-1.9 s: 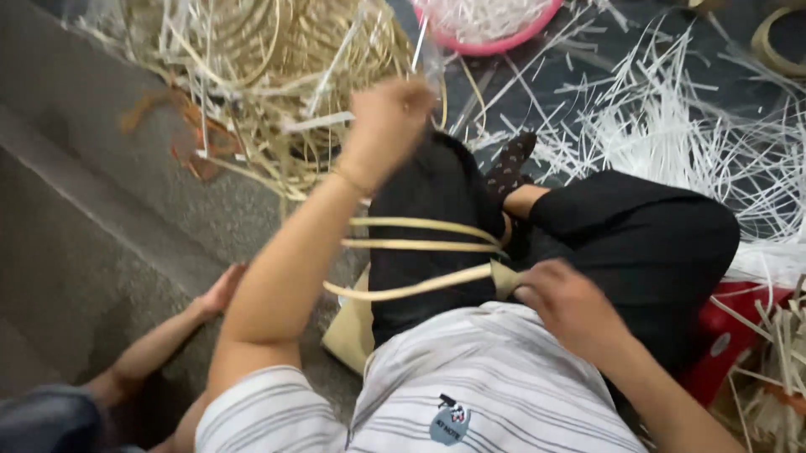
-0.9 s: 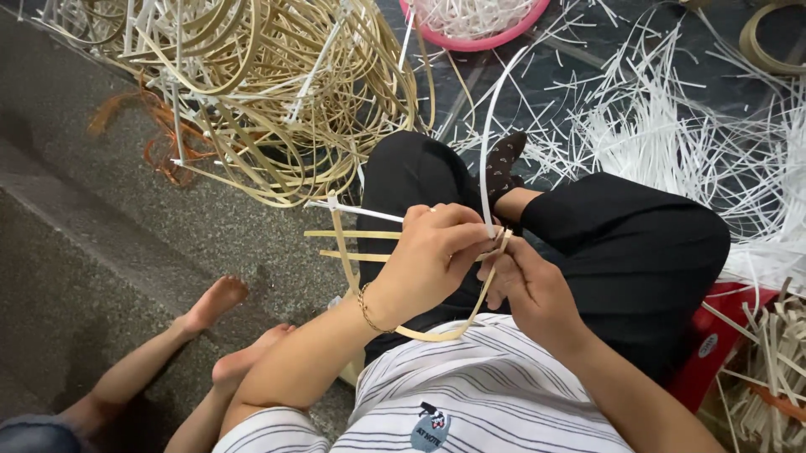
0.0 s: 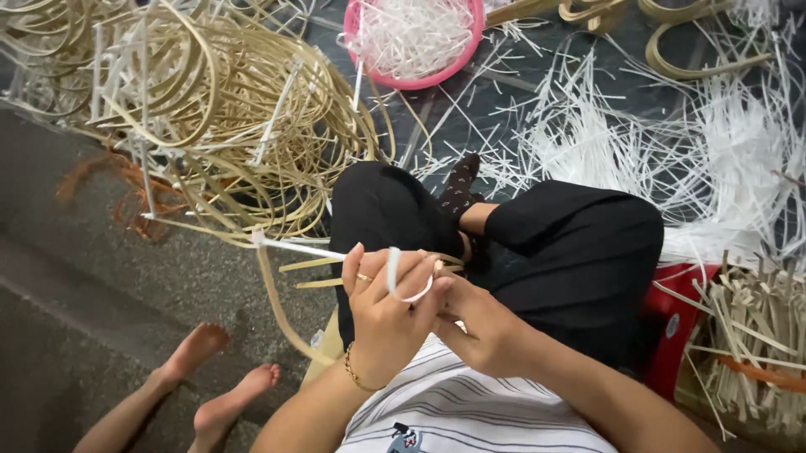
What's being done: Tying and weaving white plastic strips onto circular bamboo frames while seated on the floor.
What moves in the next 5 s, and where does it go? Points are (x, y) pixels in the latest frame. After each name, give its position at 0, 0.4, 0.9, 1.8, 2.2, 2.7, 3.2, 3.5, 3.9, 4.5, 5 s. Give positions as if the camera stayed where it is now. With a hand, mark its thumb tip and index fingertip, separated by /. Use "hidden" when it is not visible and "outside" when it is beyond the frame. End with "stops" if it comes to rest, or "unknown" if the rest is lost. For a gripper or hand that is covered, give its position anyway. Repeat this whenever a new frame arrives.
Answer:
curved bamboo frame: (300, 342) (301, 413) (312, 344) (297, 306) (297, 306) (293, 306) (294, 299) (300, 303) (306, 287) (308, 289) (307, 280)
white plastic strip: (395, 283) (348, 305) (416, 209) (461, 218) (449, 206) (438, 318) (452, 240) (475, 236) (469, 281) (478, 243) (460, 289)
left hand: (440, 279)/(434, 263) (387, 324)/(396, 318) (426, 252)/(425, 258) (440, 271)/(443, 259) (440, 272)/(443, 261) (434, 269)/(439, 255) (448, 275)/(453, 266) (455, 282)/(462, 275) (462, 266)/(464, 256) (468, 283)/(461, 272) (462, 273)/(465, 267)
right hand: (431, 324)/(417, 294) (432, 301)/(415, 267) (436, 293)/(430, 298) (458, 205)/(453, 229) (442, 222)/(449, 237) (441, 310)/(432, 288) (459, 237)/(447, 260) (475, 226)/(472, 250) (476, 313)/(478, 307) (471, 246)/(473, 256) (477, 309)/(466, 299)

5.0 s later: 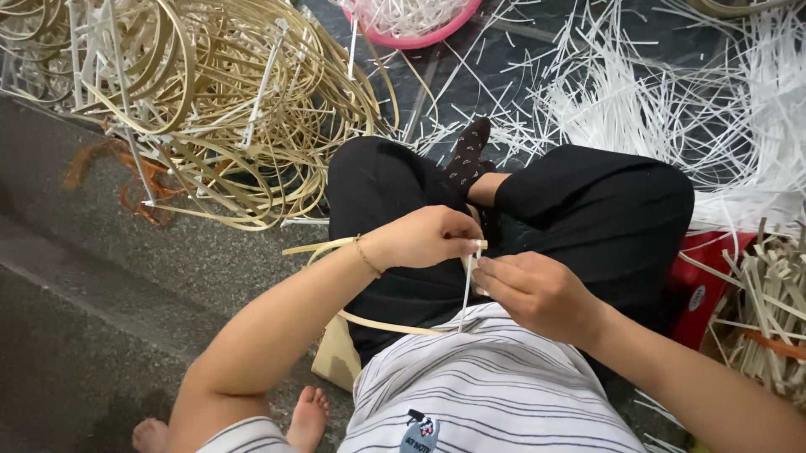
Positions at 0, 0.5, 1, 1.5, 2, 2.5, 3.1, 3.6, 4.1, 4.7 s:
curved bamboo frame: (312, 259) (304, 278) (308, 281) (310, 276) (305, 279) (304, 278) (307, 278) (317, 280) (316, 289) (316, 295)
white plastic strip: (474, 264) (470, 255) (475, 273) (481, 257) (465, 271) (468, 266) (476, 256) (472, 259) (469, 256) (461, 248)
left hand: (476, 247)/(479, 239) (469, 266)/(465, 253) (477, 285)/(477, 270) (465, 273)/(462, 258) (459, 255)/(471, 246) (476, 256)/(473, 246) (474, 270)/(466, 251) (468, 254)/(476, 242) (459, 243)/(472, 227) (449, 236)/(461, 226)
right hand: (492, 285)/(479, 275) (482, 262)/(468, 265) (506, 241)/(499, 255) (515, 244)/(494, 245) (490, 258)/(497, 232) (490, 255)/(487, 230) (484, 249)/(483, 257) (496, 255)/(477, 247) (460, 254)/(459, 246) (462, 243)/(473, 244)

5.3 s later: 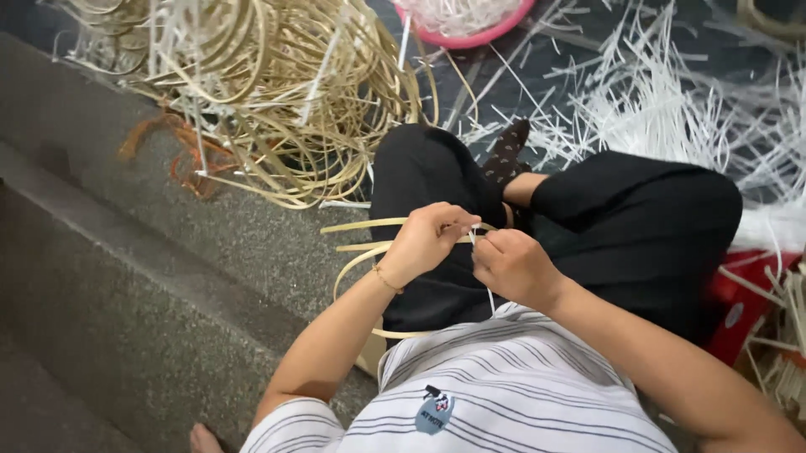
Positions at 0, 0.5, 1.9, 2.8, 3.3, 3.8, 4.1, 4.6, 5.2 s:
curved bamboo frame: (338, 284) (264, 106) hidden hidden hidden hidden hidden hidden hidden
white plastic strip: (474, 239) (302, 107) hidden hidden hidden hidden hidden hidden hidden
curved bamboo strip: (363, 247) (363, 247) (339, 284) hidden hidden (453, 324) (453, 324) (339, 255) (334, 265)
short bamboo crosspiece: hidden hidden hidden hidden hidden outside outside (545, 229) (528, 224)
left hand: (461, 224)/(472, 216) (312, 104)/(301, 85) (277, 148)/(267, 129) (426, 214)/(425, 185) (424, 207)/(421, 179) (435, 208)/(433, 175) (467, 212)/(471, 175) (516, 280)/(510, 244) (505, 287)/(489, 254)
right hand: (476, 260)/(482, 260) (597, 229)/(601, 210) (455, 317)/(428, 305) outside outside outside outside (636, 154)/(598, 180) (591, 153)/(570, 181)

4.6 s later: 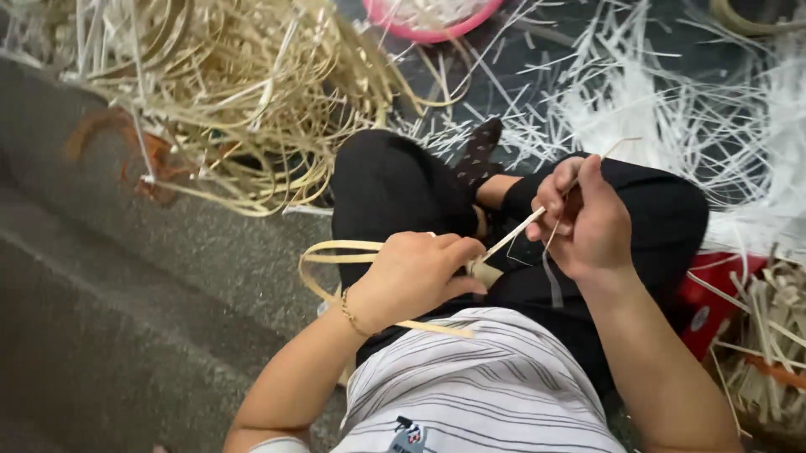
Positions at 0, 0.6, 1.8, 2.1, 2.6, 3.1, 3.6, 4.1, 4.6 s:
curved bamboo strip: (304, 264) (300, 274) (300, 269) (298, 304) (273, 288) (300, 274) (297, 277) (306, 250) (318, 249)
short bamboo crosspiece: (514, 234) (497, 228) (495, 302) (502, 250) (475, 264) (462, 285) (460, 289) (468, 286) (463, 280)
left hand: (484, 290)/(478, 252) (474, 296)/(458, 262) (449, 255)/(460, 240) (362, 202)/(373, 164) (279, 172)/(289, 151) (445, 241)/(462, 219) (454, 244)/(466, 231) (465, 240)/(474, 226) (451, 240)/(454, 231)
right hand: (603, 156)/(566, 184) (559, 154)/(538, 184) (456, 278)/(450, 290) (500, 237)/(471, 245) (474, 249)/(444, 266) (452, 265)/(442, 284) (453, 266)/(447, 288) (448, 265)/(439, 279) (750, 160)/(738, 164)

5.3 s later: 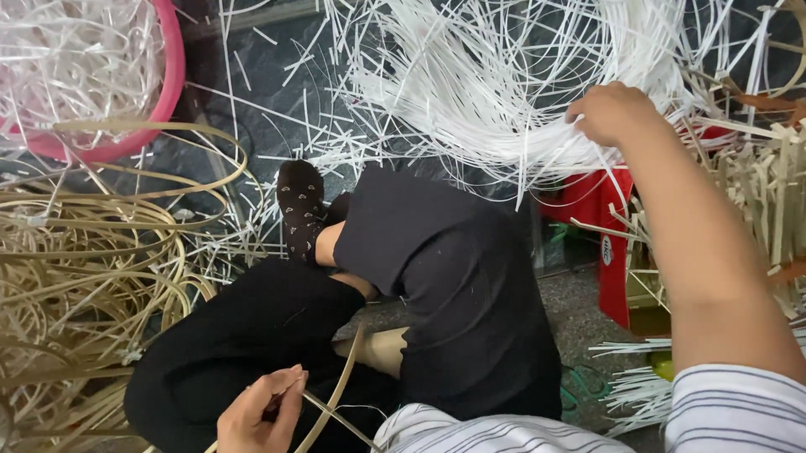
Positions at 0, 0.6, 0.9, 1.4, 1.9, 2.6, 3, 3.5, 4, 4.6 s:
curved bamboo strip: (209, 448) outside outside outside outside outside outside outside outside outside
short bamboo crosspiece: (338, 418) (335, 418) (337, 423) outside outside outside outside outside outside outside
white plastic strip: hidden hidden hidden (321, 384) (389, 406) outside outside outside (338, 354) outside
left hand: (299, 384)/(299, 377) (294, 384)/(294, 379) (296, 386)/(293, 374) outside/(297, 452) outside outside outside outside outside outside
right hand: (583, 125)/(570, 120) (576, 133)/(572, 134) (555, 95)/(550, 95) (379, 341)/(384, 328) unknown

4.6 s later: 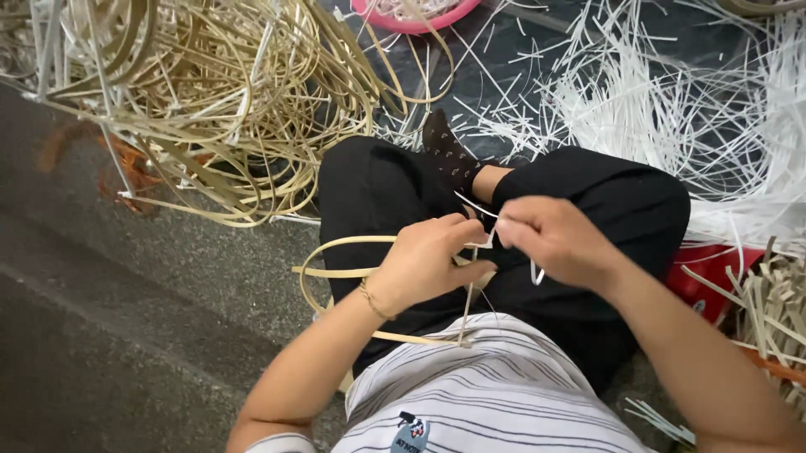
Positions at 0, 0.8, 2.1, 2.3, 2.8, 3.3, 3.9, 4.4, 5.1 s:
curved bamboo strip: (304, 274) (309, 273) (298, 298) (296, 287) (296, 292) (294, 298) (292, 308) (320, 342) (293, 297)
short bamboo crosspiece: (470, 292) (472, 295) (469, 301) (469, 294) (467, 294) (467, 301) (465, 304) (455, 290) (444, 284)
white plastic strip: (535, 271) (488, 213) (457, 166) (442, 184) (526, 205) (514, 201) (477, 206) (443, 261) (514, 203)
left hand: (487, 264)/(481, 244) (485, 256)/(482, 243) (476, 272)/(481, 250) (469, 247)/(483, 239) (469, 245)/(474, 240) (467, 270)/(469, 256) (459, 273)/(460, 261) (438, 247)/(443, 241) (439, 237)/(437, 232)
right hand: (502, 232)/(510, 245) (502, 226)/(513, 229) (473, 237)/(478, 245) (479, 245)/(490, 261) (481, 276)/(488, 272) (479, 266)/(482, 274) (470, 238)/(482, 252) (455, 253)/(456, 252) (626, 192)/(613, 188)

